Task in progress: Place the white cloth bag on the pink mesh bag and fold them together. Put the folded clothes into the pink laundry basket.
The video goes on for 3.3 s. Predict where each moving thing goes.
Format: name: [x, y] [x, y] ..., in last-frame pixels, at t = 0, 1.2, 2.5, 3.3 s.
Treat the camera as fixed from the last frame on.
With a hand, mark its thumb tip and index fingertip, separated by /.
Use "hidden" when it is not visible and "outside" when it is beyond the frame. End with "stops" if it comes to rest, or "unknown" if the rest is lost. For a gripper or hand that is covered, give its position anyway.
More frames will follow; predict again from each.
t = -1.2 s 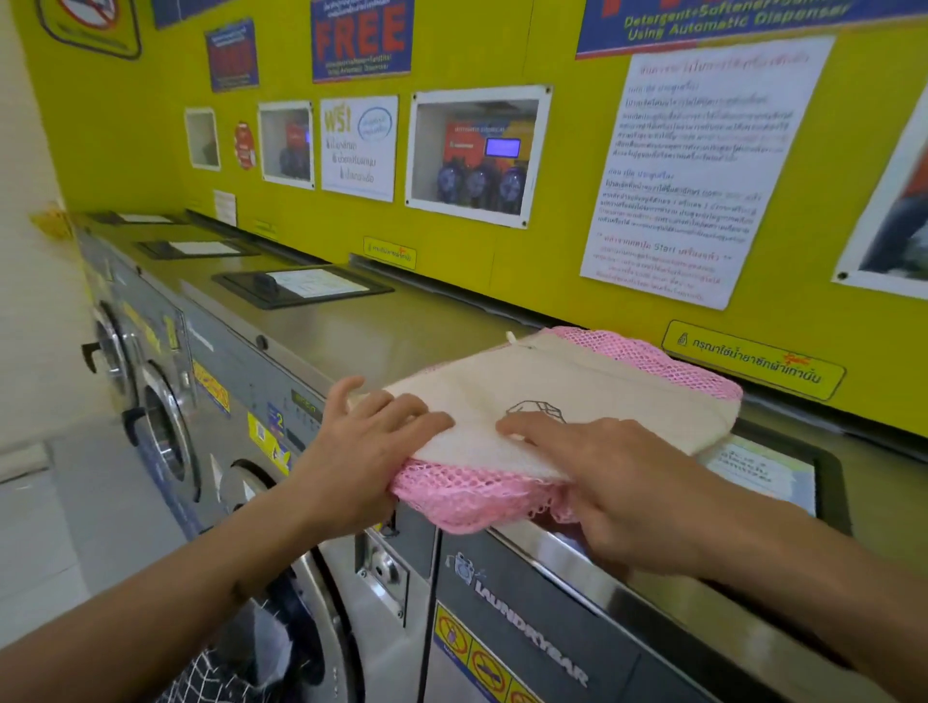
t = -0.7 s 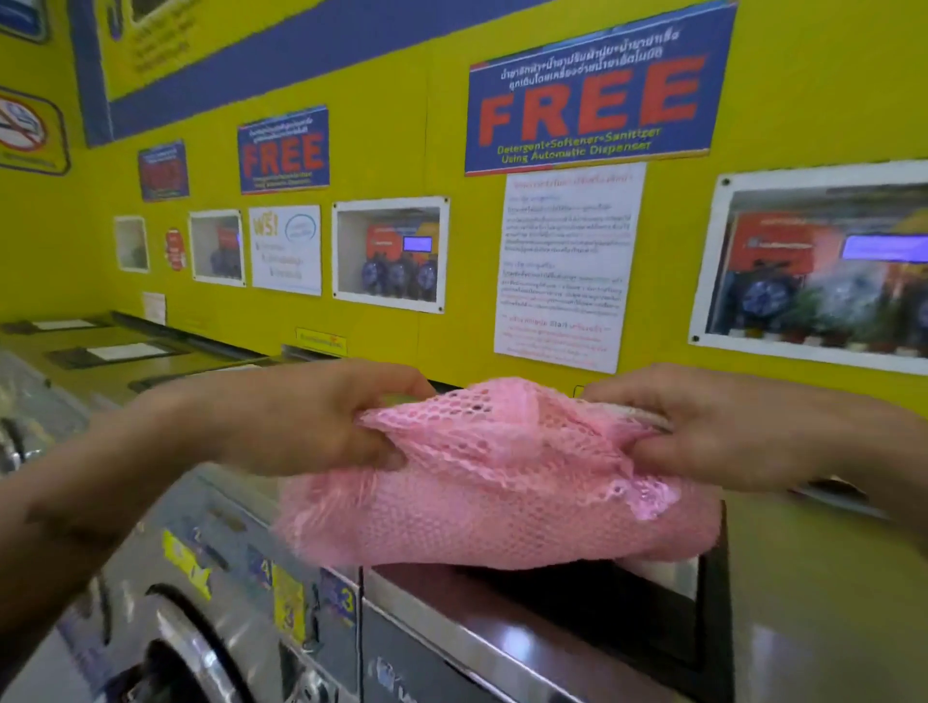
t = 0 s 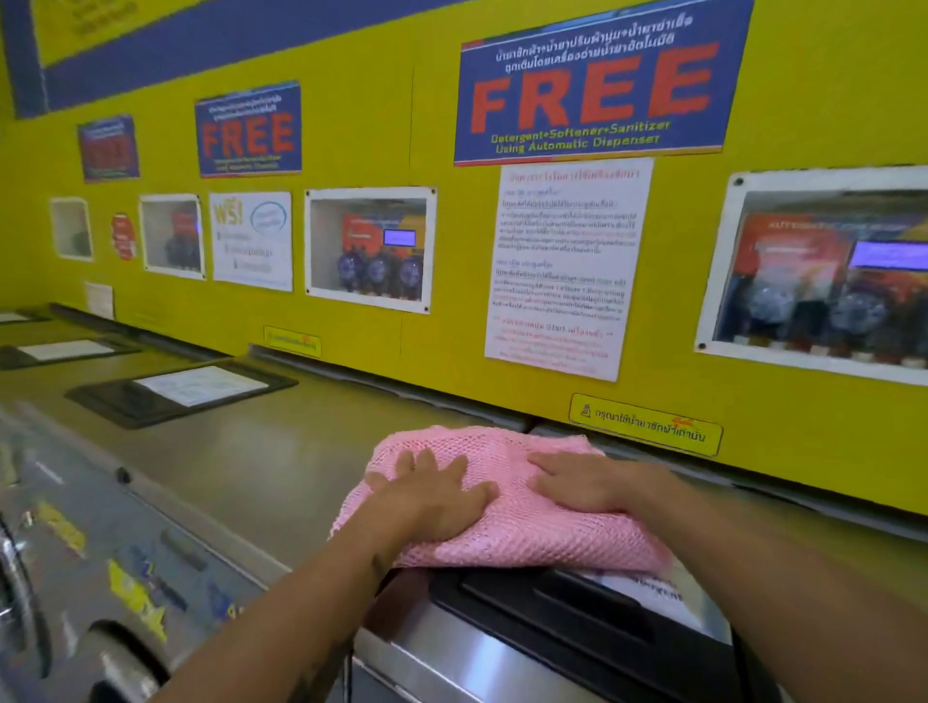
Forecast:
pink mesh bag and white cloth bag bundle: [505, 500] [523, 512] outside outside
left hand: [494, 488]/[462, 459] [468, 490]/[457, 466] outside unknown
right hand: [528, 480]/[526, 457] [582, 525]/[596, 530] outside outside

